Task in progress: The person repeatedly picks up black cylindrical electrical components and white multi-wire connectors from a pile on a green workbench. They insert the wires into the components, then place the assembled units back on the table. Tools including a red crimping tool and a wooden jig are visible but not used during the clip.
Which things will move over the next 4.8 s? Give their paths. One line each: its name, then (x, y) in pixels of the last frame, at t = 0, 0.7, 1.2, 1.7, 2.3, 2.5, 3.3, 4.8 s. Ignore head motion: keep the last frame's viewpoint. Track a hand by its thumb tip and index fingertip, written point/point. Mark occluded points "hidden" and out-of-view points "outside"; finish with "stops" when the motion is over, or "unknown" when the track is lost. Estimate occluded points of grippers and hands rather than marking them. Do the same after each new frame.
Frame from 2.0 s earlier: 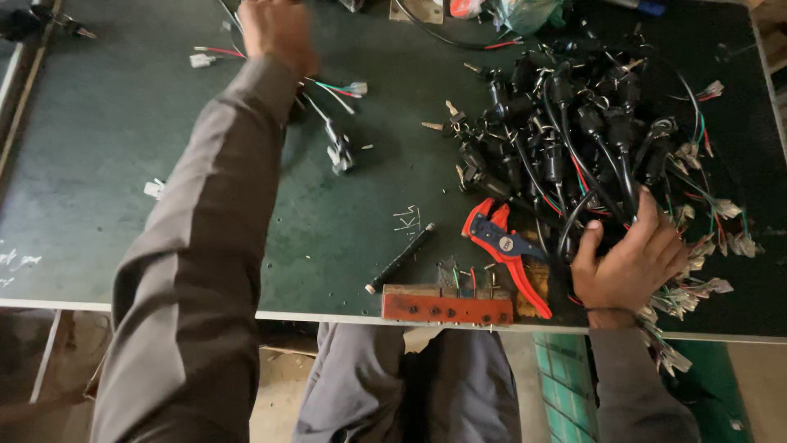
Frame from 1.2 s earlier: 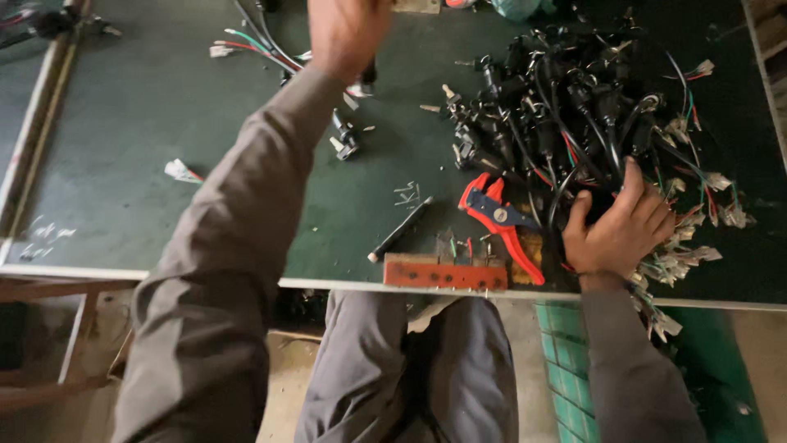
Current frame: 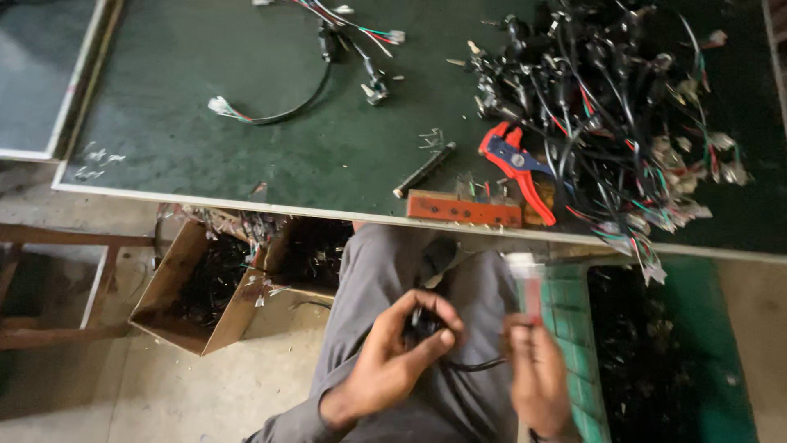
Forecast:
black ignition switch with cable and white connector: (427, 329) (421, 329) (430, 332) (434, 271) (434, 245) (434, 240) (444, 245) (446, 247)
left hand: (456, 332)/(453, 308) (459, 325)/(458, 320) (468, 331)/(464, 328) (457, 263)/(460, 266) (461, 238)/(461, 242) (459, 233)/(459, 238) (472, 236)/(473, 250) (471, 233)/(473, 248)
right hand: (523, 333)/(508, 332) (474, 345)/(475, 329) (475, 344)/(469, 336) (483, 258)/(490, 265) (473, 239)/(482, 241) (484, 241)/(492, 234) (492, 239)/(497, 242) (498, 229)/(497, 231)

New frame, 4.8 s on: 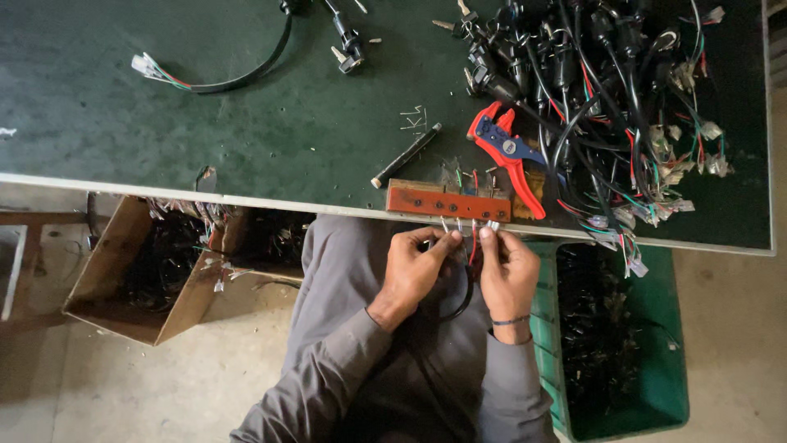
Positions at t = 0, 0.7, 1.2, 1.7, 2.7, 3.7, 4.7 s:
black ignition switch with cable and white connector: (428, 247) (424, 245) (422, 244) (450, 316) (466, 316) (447, 318) (456, 329)
left hand: (457, 234)/(458, 250) (451, 229)/(451, 235) (451, 229)/(449, 235) (471, 316)/(453, 286) (460, 341)/(473, 306) (459, 340)/(472, 308) (453, 352)/(473, 316)
right hand: (486, 229)/(483, 230) (461, 243)/(458, 242) (457, 246)/(454, 236) (461, 238)/(458, 238) (482, 333)/(478, 326) (580, 319)/(568, 307) (481, 328)/(483, 332)

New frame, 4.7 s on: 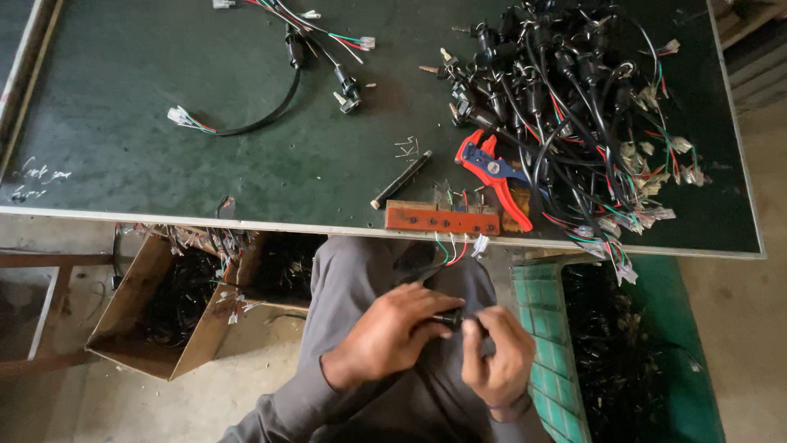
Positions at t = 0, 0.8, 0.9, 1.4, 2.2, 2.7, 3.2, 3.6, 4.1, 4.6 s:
black ignition switch with cable and white connector: (448, 319) (718, 256) hidden hidden hidden hidden hidden hidden hidden hidden
black ignition switch with cable and white connector: (295, 50) (295, 50) (295, 50) (295, 50) (295, 50) (295, 50) (291, 127) (421, 333) (428, 345) (410, 319)
left hand: (444, 336)/(459, 301) (451, 335)/(453, 314) (453, 340)/(456, 322) (471, 399)/(495, 378) (493, 325)/(482, 303) (291, 131)/(290, 120) (297, 135)/(291, 130) (442, 343)/(453, 318) (431, 364)/(436, 331) (439, 323)/(437, 314)
right hand: (471, 319)/(474, 324) (652, 248)/(675, 225) (643, 221)/(666, 192) (471, 327)/(470, 310) (467, 335)/(477, 304) (546, 389)/(551, 372) (540, 317)/(554, 305) (477, 337)/(476, 309) (579, 315)/(554, 305) (446, 351)/(433, 358)

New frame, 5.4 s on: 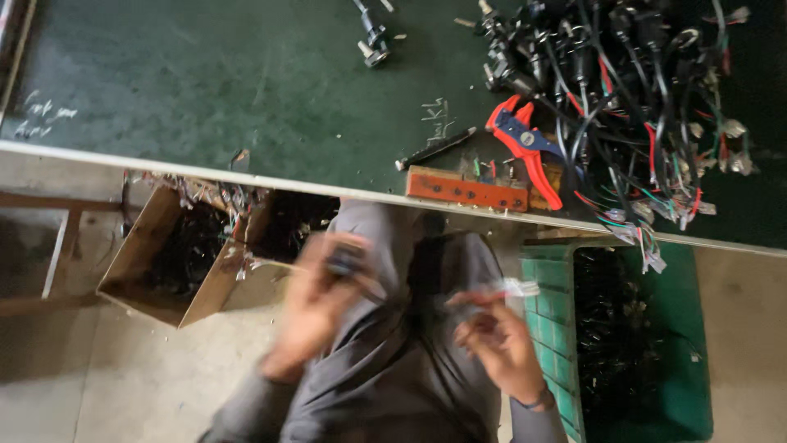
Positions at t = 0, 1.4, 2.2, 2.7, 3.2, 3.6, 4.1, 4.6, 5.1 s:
black ignition switch with keys and colored wires: (374, 43) hidden (413, 253) (365, 294) (416, 316) (410, 318) (429, 305) (416, 293) (408, 275)
left hand: (371, 286)/(366, 244) (275, 253)/(290, 266) (398, 245)/(402, 228) (381, 310)/(383, 282) (429, 315)/(425, 335) (430, 317)/(437, 326) (472, 308)/(464, 298) (452, 293)/(455, 281) (444, 275)/(448, 267)
right hand: (468, 334)/(464, 304) (481, 317)/(478, 306) (471, 314)/(472, 295) (474, 310)/(453, 318) (458, 319)/(438, 324) (493, 354)/(466, 341) (477, 324)/(470, 310) (460, 314)/(465, 296) (461, 294)/(461, 287)

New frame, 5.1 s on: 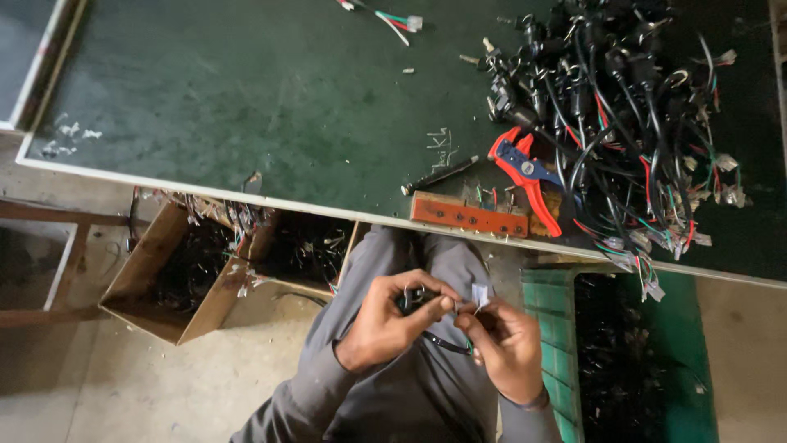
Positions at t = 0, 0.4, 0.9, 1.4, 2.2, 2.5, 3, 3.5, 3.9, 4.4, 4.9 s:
black ignition switch with keys and colored wires: (414, 302) (418, 299) (422, 302) (435, 288) (438, 279) (430, 254) (441, 253) (441, 254) (449, 254) (444, 260) (440, 258)
left hand: (449, 302)/(453, 294) (456, 301)/(452, 285) (459, 305)/(457, 298) (469, 294)/(470, 290) (468, 277)/(466, 273) (458, 250)/(460, 252) (467, 246)/(468, 249) (470, 241)/(476, 248) (476, 244)/(476, 251) (472, 250)/(470, 257) (466, 245)/(465, 249)
right hand: (464, 320)/(464, 313) (462, 317)/(462, 308) (462, 320)/(458, 313) (469, 304)/(465, 296) (466, 287)/(460, 283) (483, 257)/(484, 258) (482, 251)/(486, 255) (511, 249)/(516, 245) (506, 260)/(513, 262) (503, 257)/(510, 259) (505, 250)/(513, 248)

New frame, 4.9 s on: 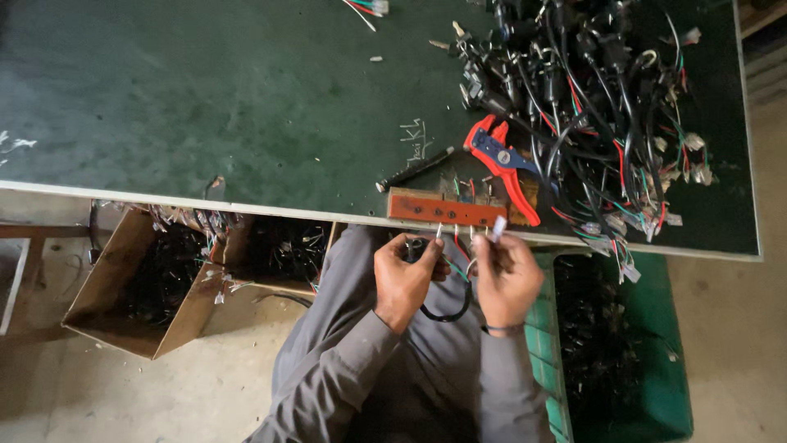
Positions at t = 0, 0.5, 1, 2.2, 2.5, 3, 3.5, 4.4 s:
left hand: (440, 237)/(439, 240) (441, 232)/(440, 233) (442, 227)/(434, 224) (450, 237)/(446, 241) (456, 238)/(460, 246) (454, 238)/(450, 241) stops
right hand: (480, 239)/(488, 237) (481, 247)/(495, 243) (481, 248)/(488, 242) (483, 234)/(491, 226) (484, 236)/(488, 233) (477, 239)/(480, 241) (503, 237)/(495, 239) (490, 235)/(491, 233)

